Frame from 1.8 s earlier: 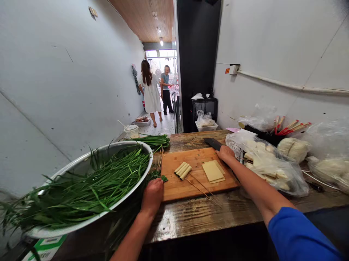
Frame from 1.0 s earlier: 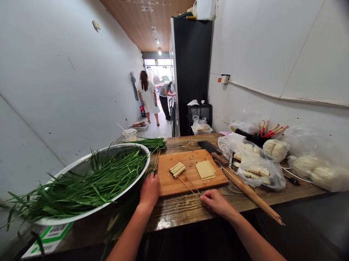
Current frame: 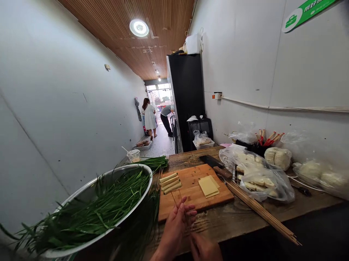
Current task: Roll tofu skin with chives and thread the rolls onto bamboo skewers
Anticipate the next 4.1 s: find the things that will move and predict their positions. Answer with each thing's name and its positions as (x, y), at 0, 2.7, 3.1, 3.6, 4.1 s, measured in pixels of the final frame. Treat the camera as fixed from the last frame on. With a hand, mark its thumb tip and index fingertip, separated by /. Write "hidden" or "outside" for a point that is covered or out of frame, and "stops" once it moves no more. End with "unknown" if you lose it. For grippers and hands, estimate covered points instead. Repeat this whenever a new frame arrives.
skewered tofu skin rolls: (170, 183) (254, 157) stops
tofu skin sheet: (208, 185) (208, 185) (207, 184) (206, 183) (200, 159)
right hand: (193, 238)/(186, 238) (247, 187)/(244, 193) (216, 194)/(211, 191) (212, 190)/(212, 192) (201, 162)/(200, 164)

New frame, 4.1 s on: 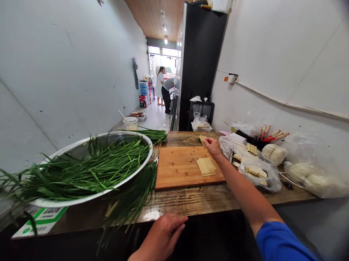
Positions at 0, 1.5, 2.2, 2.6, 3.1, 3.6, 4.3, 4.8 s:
tofu skin sheet: (203, 140) (178, 171) stops
small bunch of chives: hidden hidden (123, 151) (125, 143) (114, 145) (118, 145) (123, 144) (122, 143)
left hand: (183, 226)/(191, 221) (112, 207)/(126, 200) (108, 161)/(111, 163) (120, 156)/(125, 149) (119, 146)/(123, 144) (117, 147)/(120, 151) (123, 148)/(127, 152) (125, 142)/(130, 145)
right hand: (203, 143)/(201, 144) (158, 152)/(158, 151) (135, 153)/(136, 153) (135, 135)/(136, 136) (123, 140)/(125, 141) (123, 144)/(124, 144) (127, 136)/(130, 138) (121, 146)/(124, 148)

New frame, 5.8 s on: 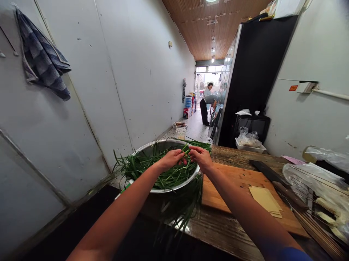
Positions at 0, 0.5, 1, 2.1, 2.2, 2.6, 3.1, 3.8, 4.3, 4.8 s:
small bunch of chives: (185, 151) (195, 160) (197, 168) (199, 165) (199, 165) (188, 137) (169, 139) (173, 147) (183, 151) (183, 147)
left hand: (188, 154)/(187, 159) (197, 161)/(193, 168) (201, 168)/(195, 175) (201, 170)/(194, 176) (201, 170)/(197, 176) (173, 145)/(176, 143) (167, 143)/(170, 144) (167, 148)/(170, 151) (182, 155)/(181, 161) (180, 148)/(180, 153)
right hand: (190, 151)/(189, 149) (195, 163)/(195, 164) (200, 166)/(200, 167) (202, 164)/(201, 163) (202, 163)/(200, 163) (198, 129)/(197, 129) (177, 138)/(174, 140) (181, 151)/(179, 152) (186, 153)/(185, 151) (185, 155)/(182, 147)

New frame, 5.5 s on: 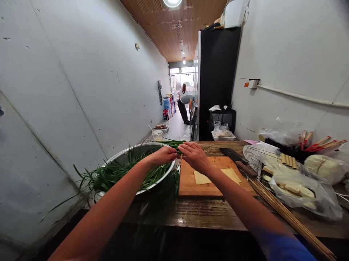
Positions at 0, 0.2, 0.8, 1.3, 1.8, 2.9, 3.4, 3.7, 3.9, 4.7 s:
small bunch of chives: (178, 152) (188, 156) (213, 160) (214, 161) (206, 164) (200, 168) (203, 176) stops
left hand: (181, 157)/(178, 161) (192, 158)/(188, 162) (213, 162)/(212, 168) (210, 162)/(205, 167) (207, 162)/(209, 166) (203, 168)/(201, 172) (203, 177)/(205, 180) (204, 178)/(205, 179) (205, 178)/(206, 179) (202, 179)/(204, 181)
right hand: (182, 156)/(177, 150) (193, 156)/(192, 158) (216, 163)/(216, 164) (215, 164)/(216, 166) (206, 160)/(207, 162) (205, 171)/(203, 171) (208, 178)/(208, 180) (210, 176)/(208, 178) (215, 173)/(213, 174) (209, 181)/(210, 181)

